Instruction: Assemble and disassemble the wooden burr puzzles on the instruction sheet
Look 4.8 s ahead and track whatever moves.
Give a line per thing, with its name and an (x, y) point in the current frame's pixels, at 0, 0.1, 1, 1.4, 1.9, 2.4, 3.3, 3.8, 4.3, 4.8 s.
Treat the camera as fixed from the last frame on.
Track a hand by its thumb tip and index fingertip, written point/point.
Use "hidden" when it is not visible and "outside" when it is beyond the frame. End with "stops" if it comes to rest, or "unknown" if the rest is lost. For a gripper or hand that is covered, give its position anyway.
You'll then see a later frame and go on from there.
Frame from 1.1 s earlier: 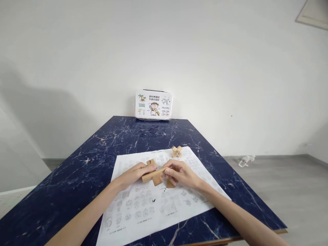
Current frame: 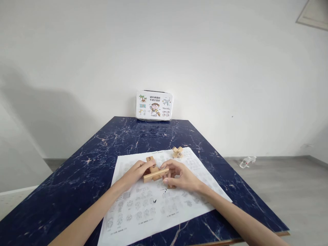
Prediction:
tan slotted wooden slat: (156, 174) (156, 174) (158, 178) (157, 179) (157, 180) (157, 180) (159, 181) (160, 182) (161, 185) (172, 170)
left hand: (157, 161)/(147, 176) (157, 160)/(149, 176) (161, 164)/(154, 173) (160, 165)/(153, 173) (161, 164)/(155, 172) (161, 164)/(155, 171) (162, 164)/(155, 171) (161, 163)/(156, 172) (159, 162)/(155, 173) (155, 159)/(151, 169)
right hand: (163, 183)/(161, 170) (162, 183)/(161, 168) (160, 185)/(163, 183) (159, 185)/(163, 184) (159, 185)/(152, 179) (160, 184)/(152, 178) (159, 185)/(153, 183) (158, 189)/(153, 187) (160, 193)/(153, 190) (170, 160)/(173, 165)

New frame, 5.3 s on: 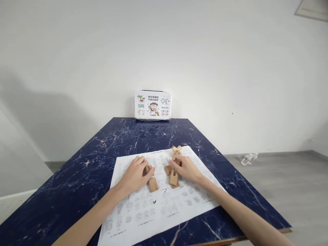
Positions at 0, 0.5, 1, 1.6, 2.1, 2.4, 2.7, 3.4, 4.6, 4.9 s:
brown notched wooden slat: (152, 181) (152, 182) (152, 184) (152, 185) (152, 182) (151, 177) (151, 171) (150, 176) hidden hidden
brown slotted wooden slat: (173, 180) (173, 180) (173, 180) (173, 180) (164, 187) (160, 184) (158, 178) (152, 174) hidden hidden
tan slotted wooden slat: (174, 176) (167, 181) (171, 174) (175, 185) (172, 185) (168, 181) (166, 176) (158, 172) (130, 155) (129, 156)
left hand: (155, 168)/(146, 176) (154, 168)/(148, 172) (155, 169)/(150, 172) (166, 192)/(165, 173) (163, 183)/(162, 167) (159, 174)/(159, 163) (155, 169)/(154, 160) (161, 180)/(161, 164) (132, 158)/(132, 149) (130, 162)/(131, 150)
right hand: (169, 161)/(175, 168) (164, 170)/(168, 168) (167, 161)/(170, 166) (164, 171)/(165, 170) (177, 209)/(158, 173) (166, 198)/(156, 173) (162, 191)/(156, 169) (165, 181)/(159, 164) (164, 170)/(166, 170) (166, 167)/(166, 170)

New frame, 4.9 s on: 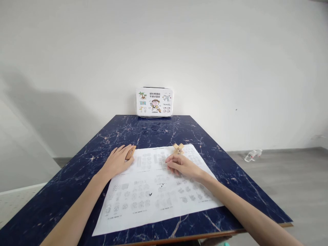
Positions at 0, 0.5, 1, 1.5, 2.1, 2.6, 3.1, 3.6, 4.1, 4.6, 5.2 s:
small pale wooden burr puzzle: (178, 148) (178, 149) (178, 149) (171, 152) (160, 167) (158, 167) (158, 167) (158, 168) (158, 168) (159, 168) (157, 163)
left hand: (132, 157)/(133, 147) (133, 157)/(135, 148) (134, 157)/(136, 148) (140, 156)/(140, 150) (163, 179)/(163, 158) (161, 175)/(158, 160) (162, 176)/(159, 160) (164, 178)/(163, 162) (163, 176)/(162, 170) (161, 173)/(161, 173) (161, 167)/(163, 159)
right hand: (167, 162)/(167, 165) (176, 153)/(175, 149) (175, 152)/(175, 149) (171, 155)/(171, 156) (165, 168)/(166, 171) (163, 167)/(165, 165) (164, 168)/(167, 168) (163, 168)/(167, 169) (164, 169)/(165, 169) stops

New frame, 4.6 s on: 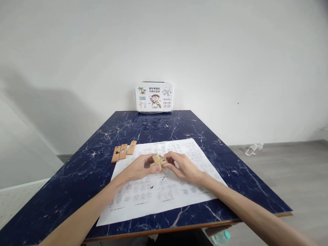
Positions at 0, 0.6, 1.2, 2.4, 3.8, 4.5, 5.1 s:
small pale wooden burr puzzle: (158, 161) (157, 156) (154, 151) (136, 150) stops
pale notched wooden block: hidden (153, 172) (156, 175) (163, 157) (165, 156) (157, 158) (149, 152)
pale notched wooden block: hidden hidden (147, 176) hidden (151, 155) (152, 158) (145, 154)
left hand: (161, 167)/(162, 167) (161, 160)/(163, 153) (159, 157)/(156, 148) (156, 154)/(156, 157) (155, 159)/(149, 157) (160, 164)/(161, 150) (147, 155)/(151, 148)
right hand: (164, 165)/(163, 162) (165, 163)/(164, 161) (161, 181)/(158, 165) (164, 164)/(163, 151) (165, 162)/(165, 151) (166, 166)/(157, 149) (168, 163)/(160, 151)

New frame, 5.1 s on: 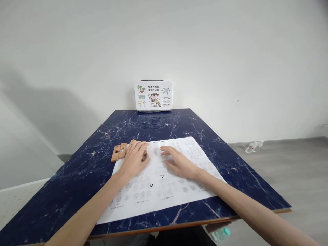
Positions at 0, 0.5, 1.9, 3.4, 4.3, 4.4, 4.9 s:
pale notched wooden block: (148, 152) (143, 148) stops
left hand: (146, 154)/(150, 147) (153, 162)/(157, 164) (151, 162)/(154, 164) (144, 151)/(146, 152) (138, 145)/(140, 146) (137, 144)/(139, 146) (131, 141)/(132, 143)
right hand: (167, 162)/(160, 150) (168, 160)/(161, 159) (168, 159)/(163, 162) (167, 156)/(162, 159) (174, 151)/(169, 155) stops

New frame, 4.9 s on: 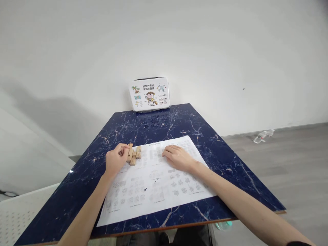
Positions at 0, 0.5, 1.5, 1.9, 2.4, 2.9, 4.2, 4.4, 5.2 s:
brown notched wooden slat: (113, 159) (113, 159) (113, 159) (113, 159) (113, 159) (114, 160) (109, 170) (108, 180) (135, 188)
brown slotted wooden slat: (118, 156) (118, 156) (118, 156) (118, 156) (118, 156) (118, 158) (112, 168) (112, 176) (139, 183)
tan slotted wooden slat: (130, 147) (130, 147) (130, 147) (130, 147) (130, 147) (130, 147) (119, 163) (120, 171) (148, 180)
left hand: (125, 149)/(127, 150) (123, 149)/(125, 150) (115, 145)/(118, 144) (111, 145)/(114, 143) (111, 147)/(114, 145) (123, 164)/(119, 149) (120, 170)/(118, 156) (119, 181)/(116, 163) (142, 196)/(133, 170)
right hand: (167, 156)/(163, 158) (165, 154)/(162, 157) (164, 156)/(160, 159) (167, 157)/(162, 160) (168, 158)/(164, 161) (163, 158)/(159, 161) (159, 158)/(156, 159) (159, 158)/(156, 159) (149, 191)/(143, 167)

